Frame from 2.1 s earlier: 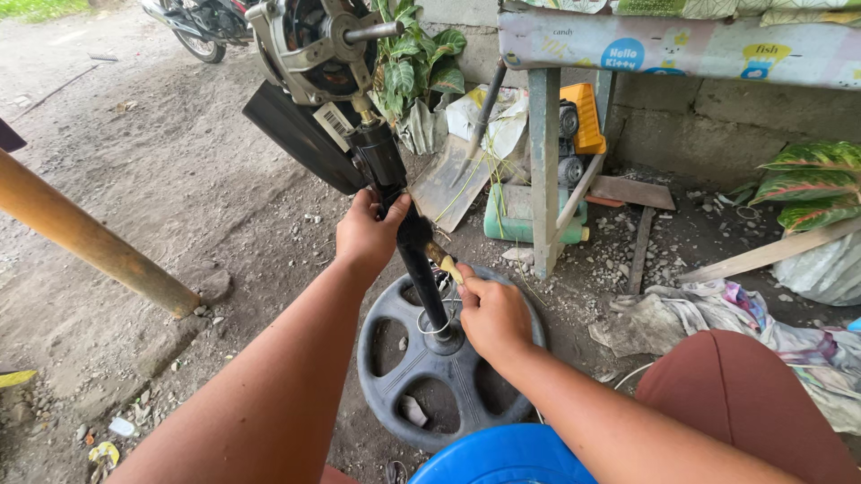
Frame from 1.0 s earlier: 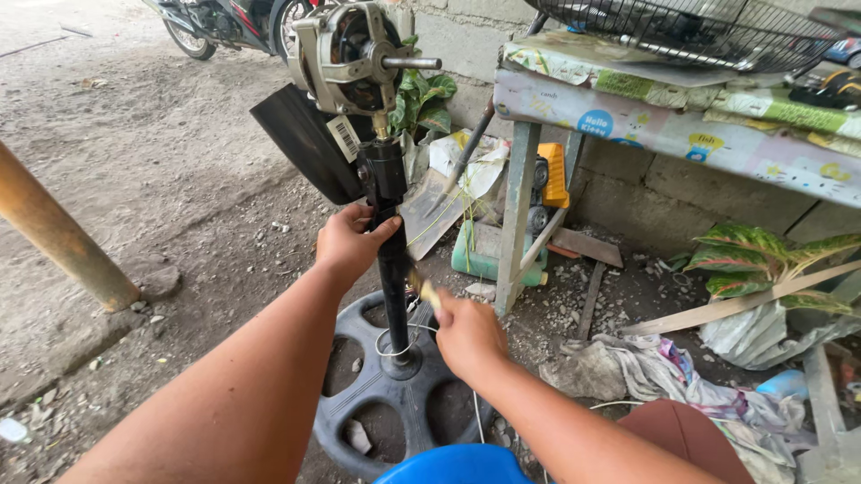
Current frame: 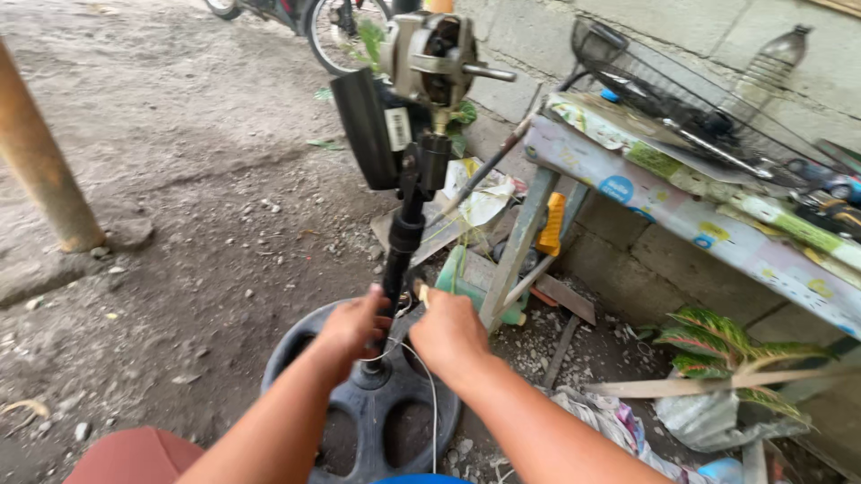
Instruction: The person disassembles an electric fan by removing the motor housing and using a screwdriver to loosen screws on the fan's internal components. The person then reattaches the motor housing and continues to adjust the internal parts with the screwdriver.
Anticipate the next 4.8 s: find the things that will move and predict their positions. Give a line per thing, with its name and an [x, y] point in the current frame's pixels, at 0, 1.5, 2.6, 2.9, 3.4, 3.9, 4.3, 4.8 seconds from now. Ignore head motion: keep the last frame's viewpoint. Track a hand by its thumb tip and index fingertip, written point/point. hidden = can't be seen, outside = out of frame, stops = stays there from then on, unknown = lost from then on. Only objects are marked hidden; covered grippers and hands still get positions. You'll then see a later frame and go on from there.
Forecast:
wooden paintbrush with red tip: [422, 293] [360, 254] [441, 248] [491, 225] [472, 199] [466, 205] stops
left hand: [376, 286]/[387, 305] [344, 285]/[348, 277] [418, 269]/[418, 278] [398, 239]/[391, 241] [401, 265]/[381, 213] [392, 264]/[389, 213] stops
right hand: [426, 320]/[416, 289] [396, 336]/[425, 296] [400, 300]/[408, 249] [499, 199]/[474, 218] [460, 191]/[447, 218] [477, 176]/[459, 201] [474, 177]/[452, 203] [470, 188]/[452, 215]

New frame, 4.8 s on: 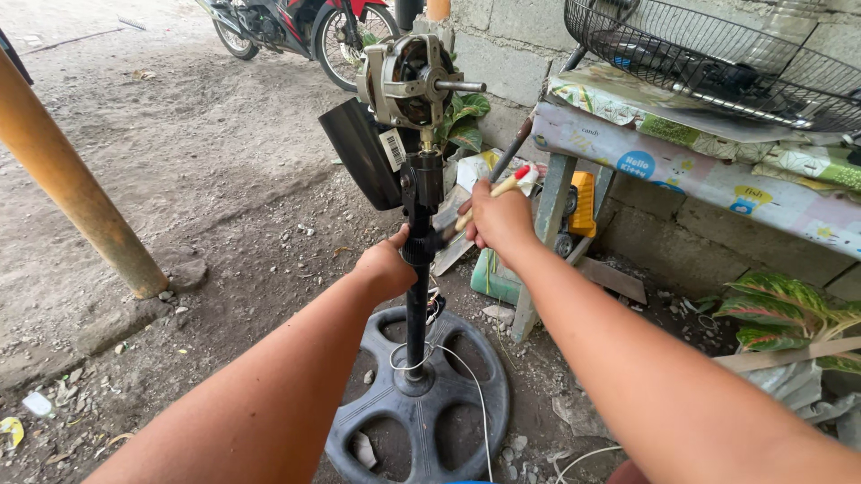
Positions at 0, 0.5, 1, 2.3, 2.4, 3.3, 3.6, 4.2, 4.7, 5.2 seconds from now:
wooden paintbrush with red tip: [476, 208] [483, 232] [481, 226] [483, 238] [484, 255] [491, 220] [484, 229] [488, 236] [489, 241] [469, 244]
left hand: [409, 278]/[406, 224] [406, 281]/[407, 222] [409, 286]/[403, 224] [408, 281]/[402, 221] [408, 281]/[402, 221] [406, 284]/[399, 220] [407, 285]/[398, 220] [406, 283]/[397, 219] [405, 281]/[399, 218] [398, 314]/[379, 247]
right hand: [478, 187]/[464, 216] [494, 202]/[469, 226] [499, 206]/[471, 227] [498, 212]/[470, 236] [498, 230]/[476, 255] [503, 200]/[475, 217] [494, 206]/[474, 227] [498, 224]/[475, 239] [495, 218]/[475, 237] [472, 221]/[458, 236]

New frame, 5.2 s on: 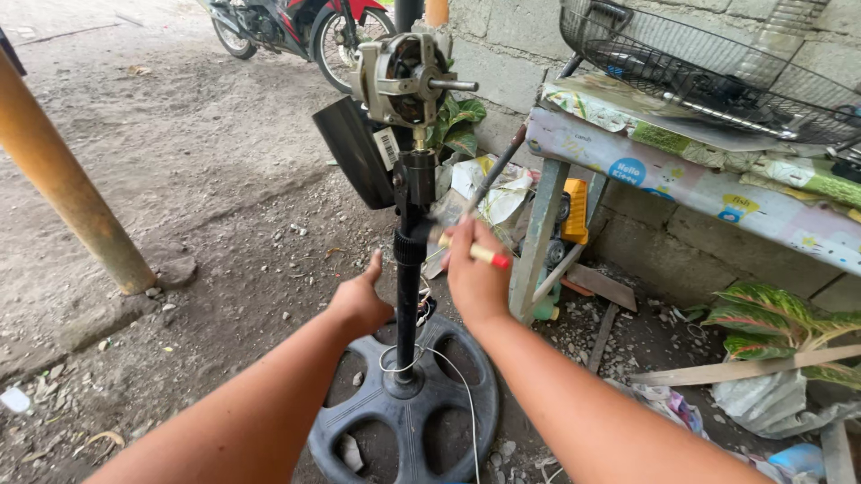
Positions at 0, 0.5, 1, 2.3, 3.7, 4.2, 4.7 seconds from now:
wooden paintbrush with red tip: [460, 245] [421, 304] [422, 297] [364, 262] [369, 268] [378, 289] [380, 280]
left hand: [387, 313]/[370, 246] [392, 321]/[374, 280] [386, 287]/[369, 267] [367, 248]/[380, 259] [361, 283]/[357, 276] [373, 293]/[369, 286] [378, 285]/[374, 280]
right hand: [464, 222]/[449, 236] [404, 283]/[413, 292] [407, 278]/[416, 283] [377, 303]/[379, 268] [408, 315]/[415, 290] [412, 314]/[420, 290] [415, 317]/[420, 294]

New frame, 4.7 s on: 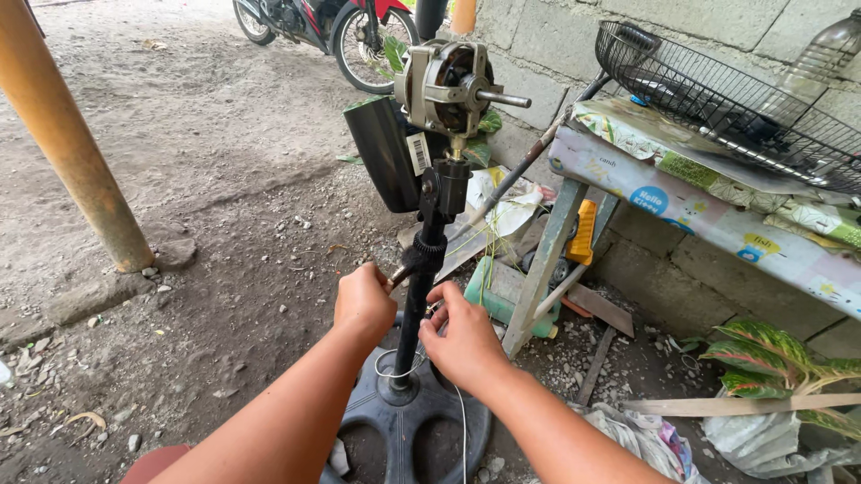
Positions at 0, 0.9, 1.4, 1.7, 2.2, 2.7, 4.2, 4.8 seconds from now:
wooden paintbrush with red tip: [389, 284] [423, 315] [443, 316] [463, 282] [469, 288] [486, 249] [415, 308] [414, 300]
left hand: [387, 288]/[383, 283] [430, 295]/[427, 304] [405, 270]/[402, 229] [410, 260]/[407, 223] [416, 254]/[413, 222] [448, 218]/[398, 201] [432, 226]/[403, 205] [435, 228]/[402, 204]
right hand: [424, 325]/[432, 302] [420, 323]/[408, 336] [462, 330]/[455, 303] [470, 297]/[468, 270] [477, 316]/[468, 291] [495, 268]/[488, 248] [414, 324]/[416, 328] [412, 316]/[413, 318]

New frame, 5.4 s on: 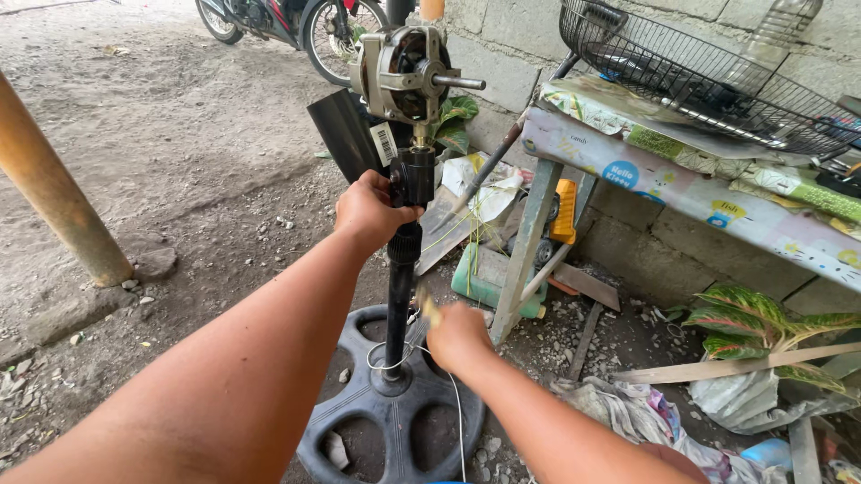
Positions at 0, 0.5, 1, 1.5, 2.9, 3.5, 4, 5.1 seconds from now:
wooden paintbrush with red tip: [429, 309] [441, 265] [439, 264] [476, 171] [404, 164] [462, 165] [462, 199] hidden
left hand: [419, 217]/[385, 194] [419, 213]/[386, 193] [413, 211]/[384, 190] [420, 193]/[392, 147] [391, 182]/[380, 157] [395, 190]/[387, 161] [407, 192]/[370, 161] [637, 214]/[618, 176]
right hand: [437, 320]/[431, 307] [444, 298]/[444, 279] [441, 276]/[445, 259] [481, 211]/[473, 179] [431, 199]/[427, 176] [470, 189]/[469, 167] [467, 233]/[457, 211] outside

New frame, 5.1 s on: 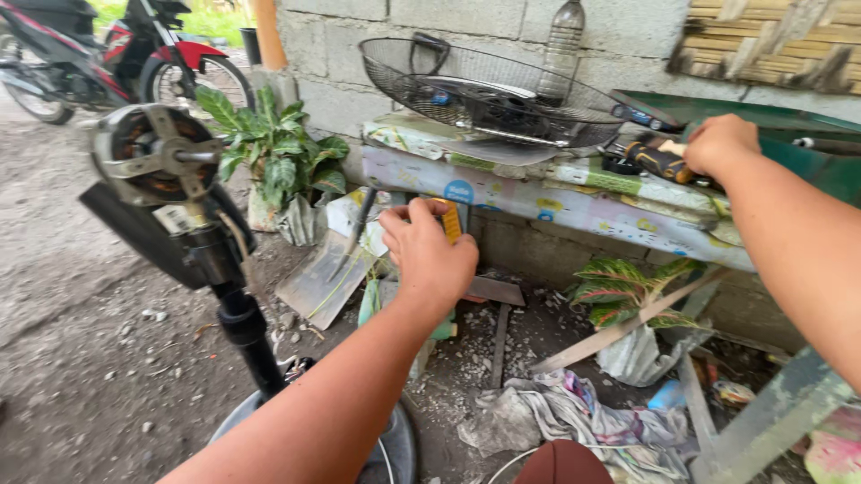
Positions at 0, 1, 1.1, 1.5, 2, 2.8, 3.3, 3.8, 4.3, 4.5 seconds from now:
pedestal fan with exposed motor: [242, 320] [223, 324] [221, 327] [225, 327] [223, 337] [228, 328] [212, 369] [210, 389] [202, 398] [202, 399]
black plastic motor housing: [151, 231] [151, 231] [151, 231] [151, 231] [151, 231] [151, 231] [135, 252] [120, 128] [116, 141] [109, 137]
left hand: [461, 241]/[436, 210] [181, 161]/[144, 159] [182, 163]/[143, 157] [182, 185]/[132, 144] [184, 199]/[140, 149] [192, 228]/[184, 269] [115, 199]/[199, 259] [1, 167]/[106, 192] [72, 185]/[113, 181] [66, 185]/[103, 180]
right hand: [693, 153]/[691, 142] [166, 81]/[169, 136] [154, 82]/[159, 141] [171, 100]/[168, 124] [180, 100]/[174, 123] [176, 95]/[177, 131] [160, 124]/[165, 155] [164, 148]/[156, 180] [145, 157]/[140, 195] [141, 156]/[140, 194]

